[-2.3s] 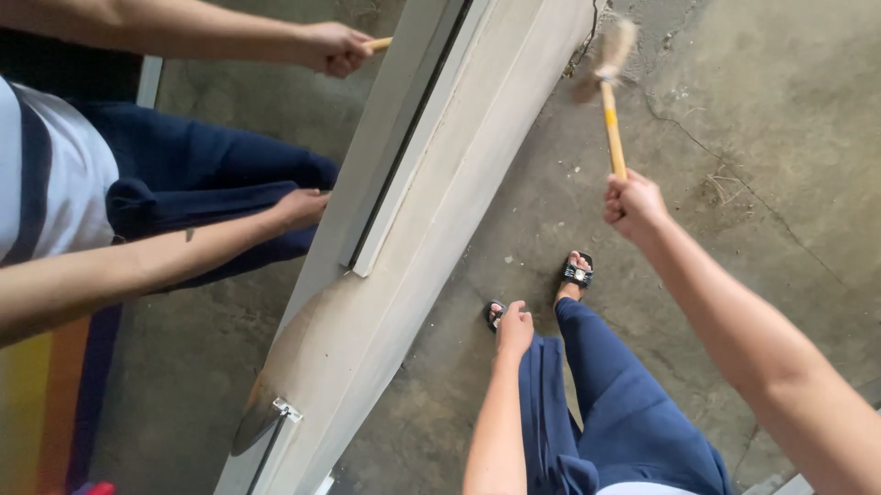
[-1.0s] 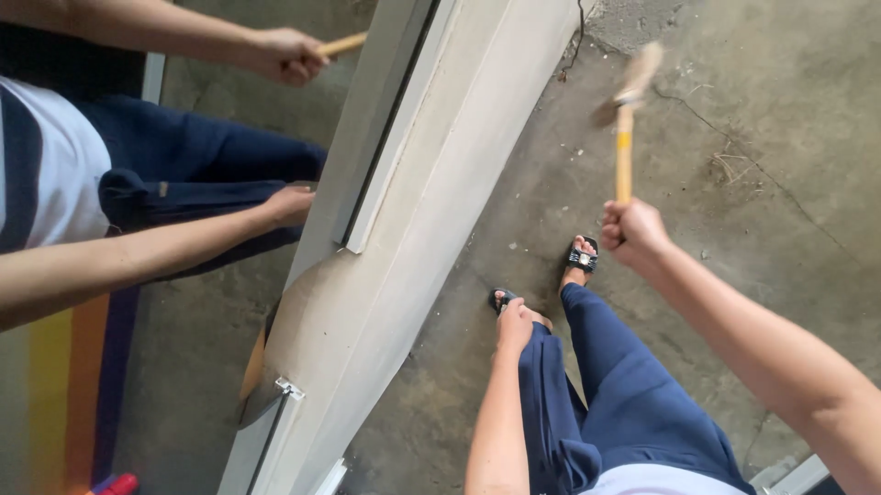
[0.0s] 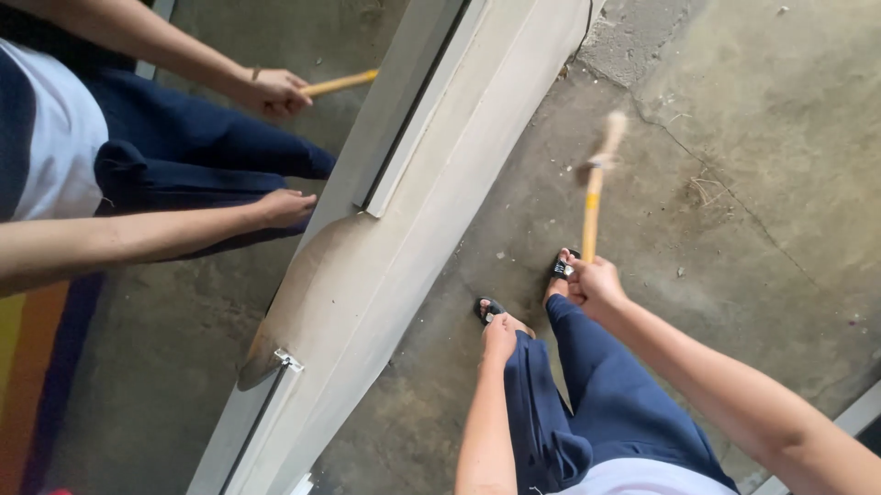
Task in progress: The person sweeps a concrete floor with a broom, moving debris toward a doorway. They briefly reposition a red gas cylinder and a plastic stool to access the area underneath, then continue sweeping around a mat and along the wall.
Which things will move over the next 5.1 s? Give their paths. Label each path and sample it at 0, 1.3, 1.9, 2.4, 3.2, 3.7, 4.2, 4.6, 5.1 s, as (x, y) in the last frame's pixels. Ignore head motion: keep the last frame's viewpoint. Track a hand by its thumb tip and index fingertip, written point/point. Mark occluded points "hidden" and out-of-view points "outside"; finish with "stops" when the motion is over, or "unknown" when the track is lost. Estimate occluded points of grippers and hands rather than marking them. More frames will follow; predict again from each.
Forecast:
wooden-handled broom: (593, 194) (502, 288) (464, 291) (462, 268) (693, 208) (738, 336) (752, 323) (709, 372) (813, 233)
left hand: (509, 323)/(506, 314) (500, 338)/(497, 326) (450, 330)/(450, 321) (457, 300)/(462, 296) (635, 236)/(631, 224) (660, 274)/(659, 267) (675, 196)/(675, 189) (681, 193)/(682, 188) (681, 176)/(680, 173)
right hand: (573, 262)/(576, 263) (514, 302)/(524, 308) (447, 320)/(449, 326) (455, 291)/(460, 294) (703, 269)/(698, 262) (648, 387)/(673, 388) (694, 308)/(692, 315) (636, 347)/(647, 365) (736, 234)/(732, 235)

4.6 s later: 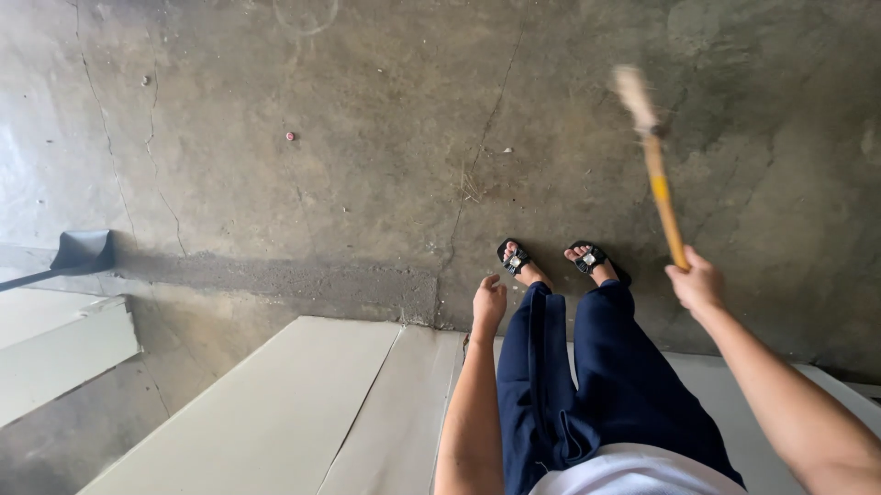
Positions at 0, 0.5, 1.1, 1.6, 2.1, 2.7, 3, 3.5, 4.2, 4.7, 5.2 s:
wooden-handled broom: (657, 176) (493, 198) (543, 241) (560, 143) outside (604, 23) outside outside (344, 38) outside outside
left hand: (501, 284)/(495, 275) (489, 290)/(484, 282) (485, 269)/(484, 257) (497, 260)/(493, 252) (635, 114)/(628, 105) (546, 135)/(536, 131) (554, 52)/(549, 45) (487, 5)/outside (439, 114)/(432, 112) (385, 37)/(378, 41) outside
right hand: (664, 265)/(679, 240) (523, 263)/(523, 256) (531, 285)/(537, 282) (622, 240)/(627, 212) (814, 96)/(824, 98) (709, 56)/(690, 62) outside outside/(527, 1) (419, 30)/(422, 32) outside outside

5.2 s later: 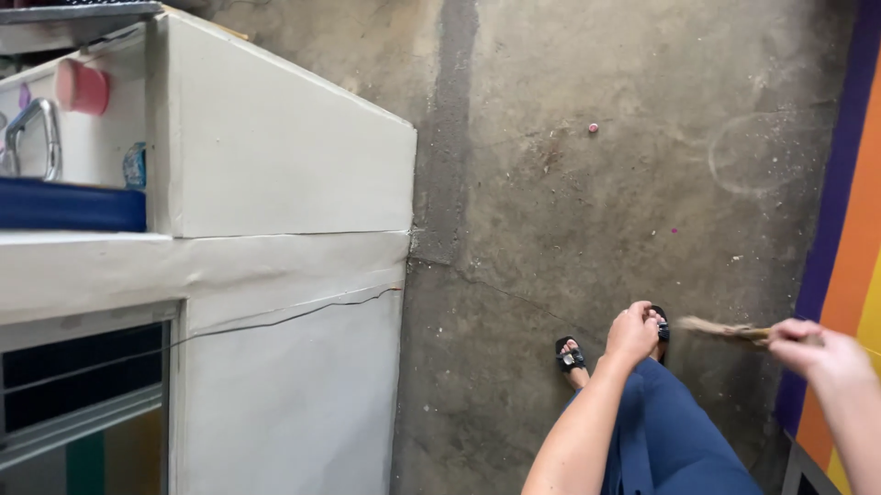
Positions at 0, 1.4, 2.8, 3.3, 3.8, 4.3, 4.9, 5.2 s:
wooden-handled broom: (746, 333) (599, 208) (488, 248) (458, 304) (504, 162) (398, 274) (448, 129) (371, 231)
left hand: (651, 315)/(648, 303) (581, 394)/(576, 386) (480, 346)/(466, 342) (497, 357)/(491, 354) (491, 356)/(487, 352) (456, 327)/(449, 326) (450, 272)/(438, 273) (434, 276)/(425, 276)
right hand: (801, 316)/(808, 322) (656, 246)/(658, 247) (543, 255)/(545, 254) (510, 322)/(514, 316) (529, 212)/(533, 211) (428, 293)/(429, 294) (469, 184)/(472, 181) (396, 260)/(399, 257)

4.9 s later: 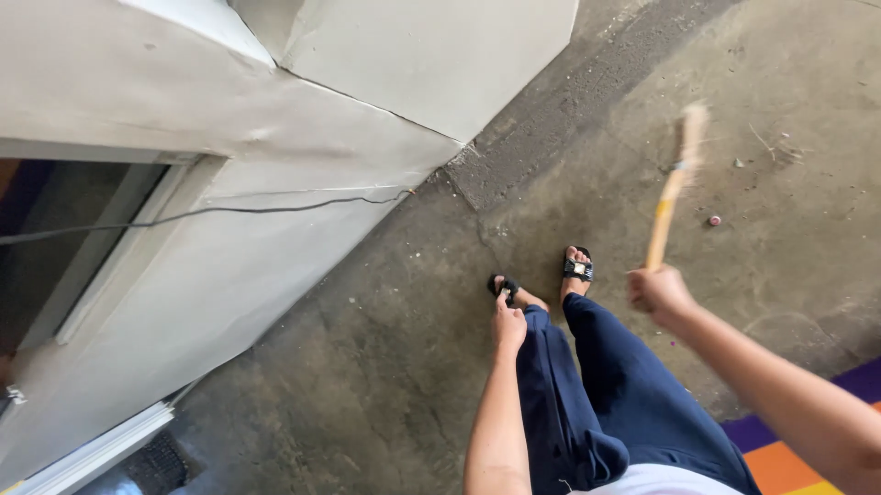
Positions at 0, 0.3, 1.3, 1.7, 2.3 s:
wooden-handled broom: (668, 202) (492, 229) (516, 140) (593, 74) (676, 34)
left hand: (518, 305)/(502, 290) (498, 293)/(486, 279) (496, 199)/(482, 174) (508, 223)/(497, 205) (619, 120)/(609, 101)
right hand: (631, 276)/(637, 279) (500, 290)/(509, 294) (523, 182)/(534, 183) (572, 145)/(576, 150) (685, 101)/(686, 101)

